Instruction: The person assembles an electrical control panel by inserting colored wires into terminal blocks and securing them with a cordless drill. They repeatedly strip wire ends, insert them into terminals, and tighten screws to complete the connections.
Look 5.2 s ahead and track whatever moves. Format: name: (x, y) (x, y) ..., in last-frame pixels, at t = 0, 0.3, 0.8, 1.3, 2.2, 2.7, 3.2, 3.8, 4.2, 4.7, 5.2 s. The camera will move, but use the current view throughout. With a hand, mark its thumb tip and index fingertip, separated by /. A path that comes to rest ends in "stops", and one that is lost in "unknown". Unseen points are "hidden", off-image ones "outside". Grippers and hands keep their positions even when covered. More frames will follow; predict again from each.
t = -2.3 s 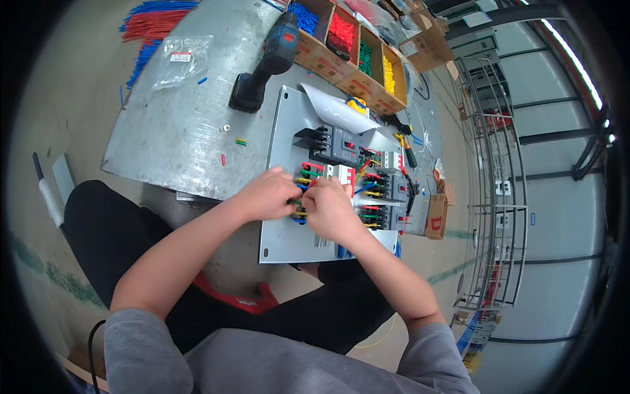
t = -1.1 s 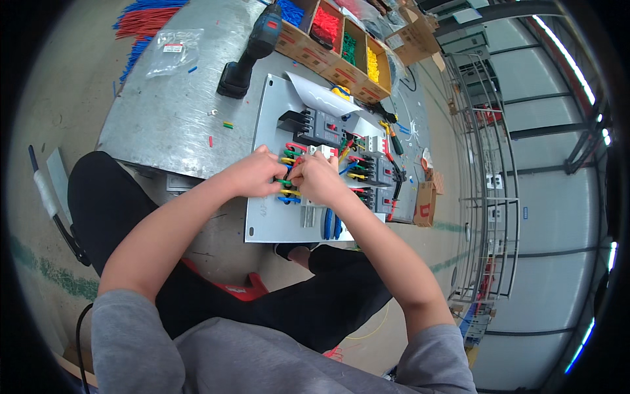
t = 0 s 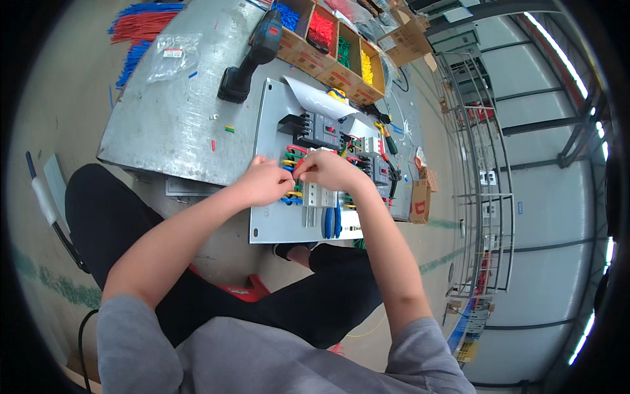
blue and black cordless drill: (255, 56) (255, 56) (255, 56) (255, 56) (255, 56) (260, 59) (400, 182) (377, 188) (370, 184) (370, 179) (430, 159)
left hand: (291, 185)/(285, 191) (280, 185)/(282, 184) (283, 194)/(280, 193) (292, 192)/(288, 195) (302, 190)/(299, 195) (298, 185)/(295, 191) (297, 188)/(294, 192) (293, 187)/(289, 190) (291, 186)/(287, 190) (290, 186)/(286, 190) (269, 179)/(265, 176)
right hand: (302, 180)/(297, 177) (339, 182)/(336, 177) (335, 183)/(332, 174) (311, 167)/(304, 163) (307, 113)/(314, 92) (245, 52)/(248, 56) (389, 194)/(389, 177) (369, 202)/(369, 190) (369, 204)/(367, 190) (370, 196)/(371, 185) (414, 180)/(418, 160)

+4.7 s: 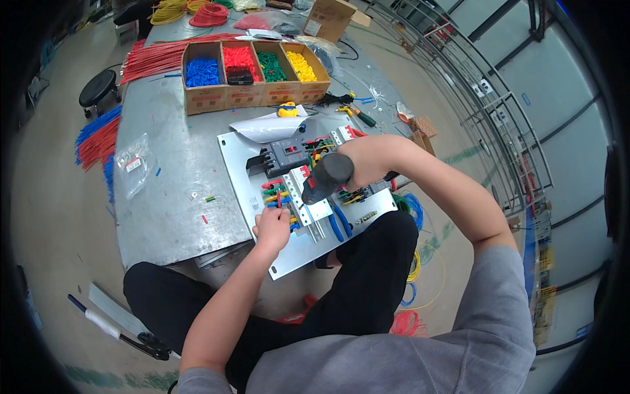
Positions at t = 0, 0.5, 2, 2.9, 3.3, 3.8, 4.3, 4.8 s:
blue and black cordless drill: (340, 177) (377, 132) (341, 163) (184, 133) (183, 139) stops
left hand: (287, 211)/(287, 215) (263, 218)/(260, 217) (278, 214)/(271, 225) (277, 211)/(281, 214) (269, 211)/(275, 220) (265, 210)/(268, 216) (268, 211)/(268, 219) (259, 210)/(261, 215)
right hand: (349, 191)/(347, 179) (374, 159)/(369, 138) (325, 180)/(320, 165) (173, 148)/(180, 129) (229, 172)/(227, 150) (280, 223)/(276, 176) (283, 219)/(271, 174) (276, 220)/(264, 182)

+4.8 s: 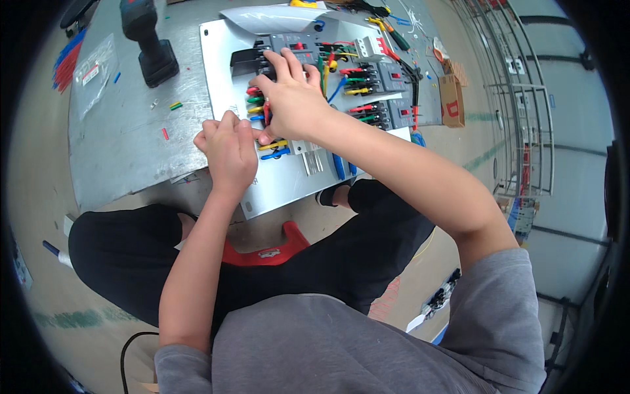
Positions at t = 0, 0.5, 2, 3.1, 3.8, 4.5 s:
short red wire: (267, 115) (257, 106) (271, 117) (252, 107) (251, 108) (255, 105)
left hand: (242, 122)/(244, 129) (231, 121)/(245, 123) (251, 149)/(262, 144) (240, 136)/(247, 134) (244, 136)/(248, 130) (253, 134)/(254, 130)
right hand: (264, 136)/(256, 85) (273, 105)/(258, 78) (283, 128)/(273, 101) (258, 134)/(254, 94) (261, 132)/(266, 127) (263, 122)/(268, 125)

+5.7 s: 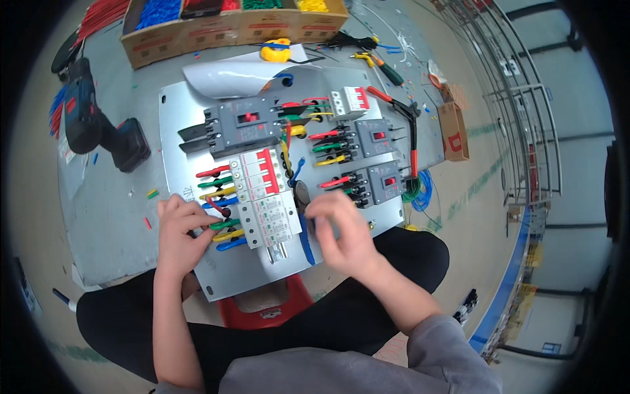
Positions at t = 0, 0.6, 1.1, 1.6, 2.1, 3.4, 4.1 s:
left hand: (211, 228)/(217, 221) (210, 227)/(212, 218) (210, 226)/(216, 217) (212, 227)/(217, 220) (213, 229)/(225, 214) (191, 242)/(188, 227) (205, 224)/(208, 216)
right hand: (318, 221)/(309, 213) (289, 154)/(292, 150) (290, 153)/(305, 151) (300, 143)/(303, 139) (321, 158)/(324, 158) (251, 232)/(238, 218) (265, 214)/(242, 198)

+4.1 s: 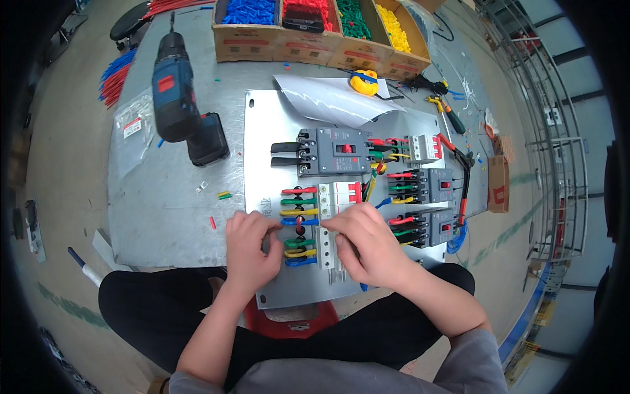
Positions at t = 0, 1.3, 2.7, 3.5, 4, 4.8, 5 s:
short red wire: (299, 225) (289, 220) (282, 211) (305, 218) stops
left hand: (271, 236)/(277, 230) (306, 219)/(301, 218) (289, 218)/(285, 215) (298, 224)/(296, 219) stops
right hand: (341, 239)/(325, 222) (293, 227)/(299, 214) (287, 220)/(295, 211) (322, 214)/(322, 207) (320, 212)/(315, 208) (320, 213)/(311, 211) (323, 213)/(317, 210)

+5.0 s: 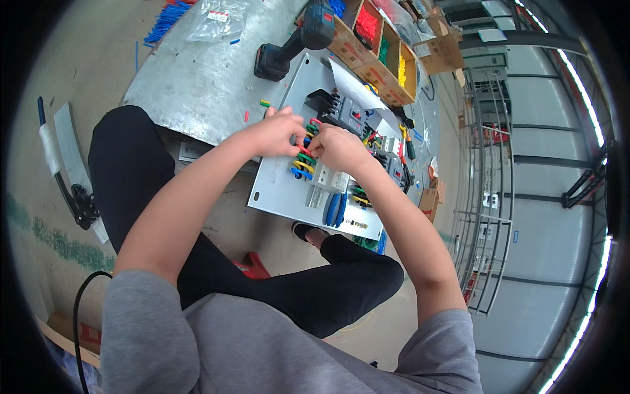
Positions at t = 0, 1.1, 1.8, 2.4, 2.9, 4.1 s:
blue and black cordless drill: (298, 41) (298, 41) (298, 41) (298, 41) (295, 32) (451, 183)
left hand: (293, 154)/(292, 149) (301, 151)/(299, 150) (281, 124)/(283, 132) (284, 157)/(282, 155) (284, 165)/(280, 156) (298, 156)/(293, 154)
right hand: (317, 155)/(311, 152) (324, 154)/(319, 150) (325, 192)/(324, 182) (321, 190)/(319, 177) (273, 50)/(295, 34) (429, 178)/(431, 175)

